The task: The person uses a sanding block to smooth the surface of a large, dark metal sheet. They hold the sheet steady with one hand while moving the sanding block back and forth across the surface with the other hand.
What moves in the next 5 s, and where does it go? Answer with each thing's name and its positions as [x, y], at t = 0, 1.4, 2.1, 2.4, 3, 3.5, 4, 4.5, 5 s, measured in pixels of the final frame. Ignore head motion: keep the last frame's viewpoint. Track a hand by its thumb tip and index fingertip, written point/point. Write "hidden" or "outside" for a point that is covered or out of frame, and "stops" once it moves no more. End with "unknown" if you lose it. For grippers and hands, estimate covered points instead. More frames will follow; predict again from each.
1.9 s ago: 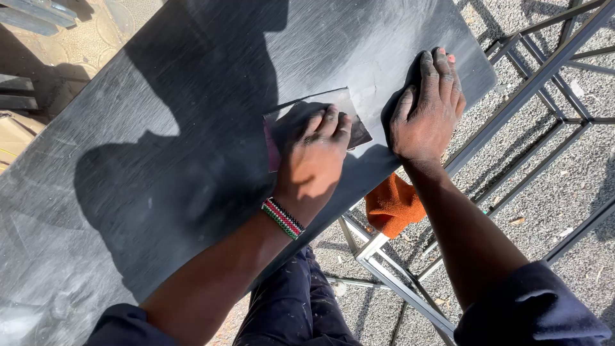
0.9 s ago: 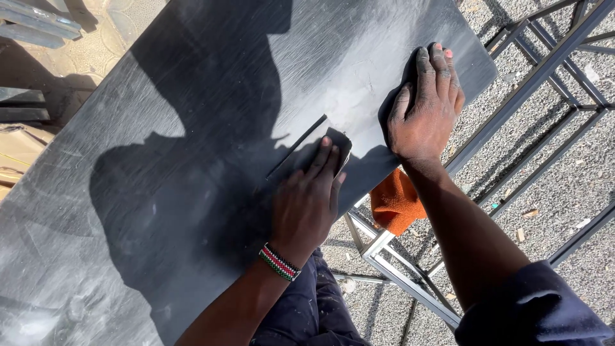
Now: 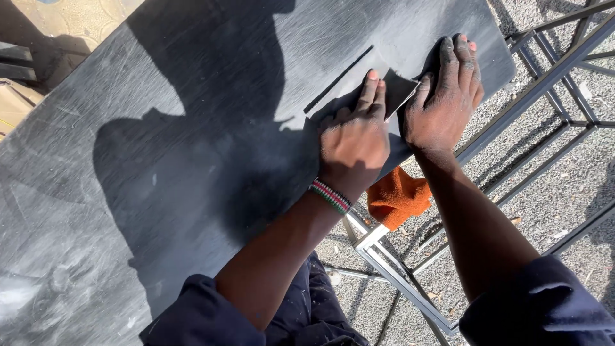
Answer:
folded grey sandpaper: [361, 98] [348, 96] [327, 149] [351, 82] [354, 133] [374, 109] [362, 116] [362, 108] [377, 91]
left hand: [380, 123]/[379, 80] [376, 119]/[368, 74] [352, 171]/[348, 133] [369, 107]/[373, 63] [378, 152]/[374, 123] [400, 125]/[393, 99] [379, 135]/[382, 101] [384, 129]/[383, 93] [394, 102]/[398, 68]

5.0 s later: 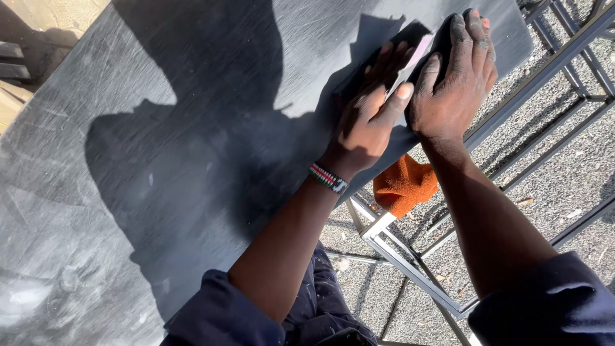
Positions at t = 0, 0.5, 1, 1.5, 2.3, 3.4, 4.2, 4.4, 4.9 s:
folded grey sandpaper: [386, 73] [329, 142] [338, 116] [306, 130] [363, 5] [366, 100] [399, 183] [416, 186] [419, 187]
left hand: [405, 85]/[409, 46] [362, 161]/[353, 122] [366, 140]/[354, 95] [336, 150]/[324, 106] [401, 33]/outside [373, 134]/[382, 95] [404, 162]/[408, 116] [446, 113]/[477, 58] [503, 56]/[531, 9]
right hand: [434, 61]/[455, 17] [438, 56]/[459, 15] [439, 56]/[457, 14] [442, 51]/[460, 13] [439, 57]/[463, 20] [464, 129]/[473, 118] [416, 183]/[407, 165] [435, 193]/[431, 183] [444, 195]/[432, 180]

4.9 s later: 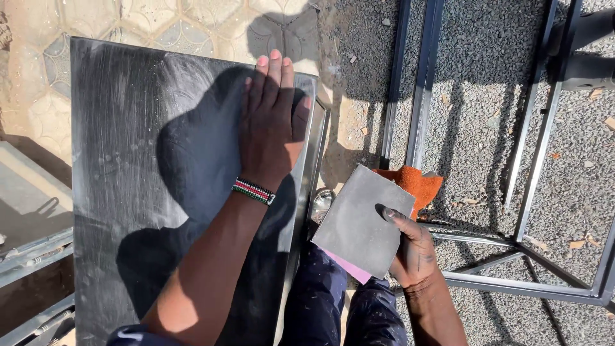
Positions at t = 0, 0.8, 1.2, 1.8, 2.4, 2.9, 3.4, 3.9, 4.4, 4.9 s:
folded grey sandpaper: [363, 222] [384, 182] [331, 214] [353, 173] [295, 133] [289, 171] [229, 252] [220, 84] [210, 134] [272, 180]
left hand: [306, 99]/[288, 61] [325, 80]/[327, 75] [311, 78]/[324, 61] [229, 183]/[192, 145] [215, 174]/[194, 135] [191, 80]/[149, 40] [116, 140]/[78, 128] [81, 139]/[69, 128] [96, 133]/[74, 123] [119, 144]/[73, 133]
right hand: [388, 216]/[377, 204] [391, 181]/[386, 174] [327, 207]/[321, 197] [347, 198]/[361, 141] [244, 149]/[241, 104] [245, 190]/[247, 146] [209, 287]/[179, 264] [174, 110]/[166, 55] [189, 171]/[160, 126] [244, 201]/[233, 157]

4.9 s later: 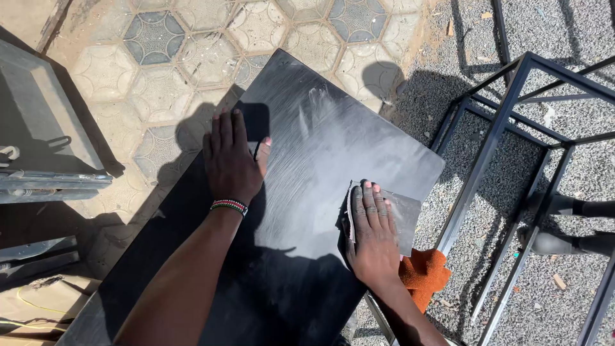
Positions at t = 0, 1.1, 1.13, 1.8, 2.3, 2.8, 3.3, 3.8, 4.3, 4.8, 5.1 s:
folded grey sandpaper: [382, 221] [355, 231] [360, 221] [392, 212] [344, 255] [348, 255] [348, 232] [335, 219] [341, 234] [341, 239] [344, 245]
left hand: [268, 138]/[237, 112] [300, 176]/[267, 144] [299, 175]/[267, 144] [298, 173]/[267, 144] [294, 171]/[266, 145] stops
right hand: [344, 227]/[355, 190] [332, 250]/[316, 234] [342, 243]/[326, 222] [362, 227]/[364, 192] [324, 271]/[320, 235] [349, 271]/[339, 241] [340, 254]/[336, 223] [321, 239]/[327, 208] [324, 261]/[334, 247] [324, 258]/[335, 252] [327, 265]/[334, 257]

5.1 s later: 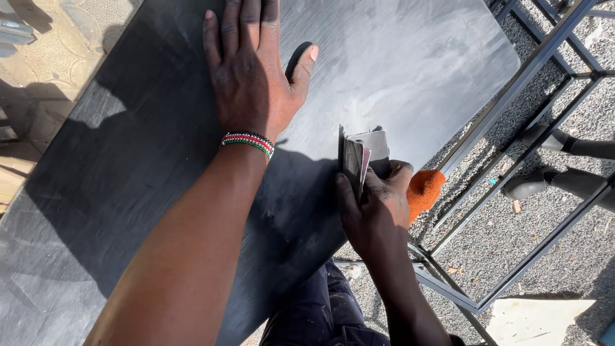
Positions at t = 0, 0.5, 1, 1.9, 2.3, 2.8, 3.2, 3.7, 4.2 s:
folded grey sandpaper: [365, 159] [356, 137] [366, 151] [347, 140] [353, 142] [356, 152] [381, 143] [375, 151] [380, 136]
left hand: [315, 46]/outside [313, 46]/outside [311, 43]/[272, 1] [313, 43]/outside [311, 43]/outside [316, 41]/[275, 1] [313, 44]/outside [316, 45]/outside [310, 46]/[277, 17]
right hand: [341, 181]/[349, 171] [330, 163]/[347, 128] [337, 173]/[347, 132] [323, 162]/[332, 109] [318, 162]/[334, 114] [361, 176]/[323, 134] [372, 161]/[351, 119] [352, 166]/[340, 131] [352, 171]/[347, 122]

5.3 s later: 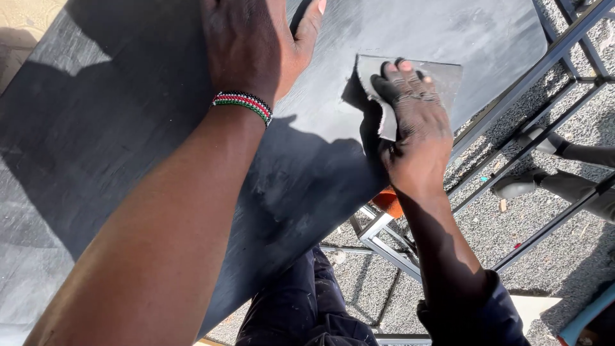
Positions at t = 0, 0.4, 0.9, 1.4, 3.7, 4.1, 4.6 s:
folded grey sandpaper: [408, 99] [374, 118] [383, 119] [365, 125] [365, 127] [357, 129] [360, 148]
left hand: [321, 1]/outside [319, 2]/outside [318, 4]/[288, 0] [312, 5]/[282, 16] unknown
right hand: [365, 126]/[357, 93] [362, 139]/[351, 99] [360, 123]/[352, 97] [344, 134]/[340, 102] [327, 143]/[352, 87] [303, 152]/[340, 91] [320, 148]/[349, 104]

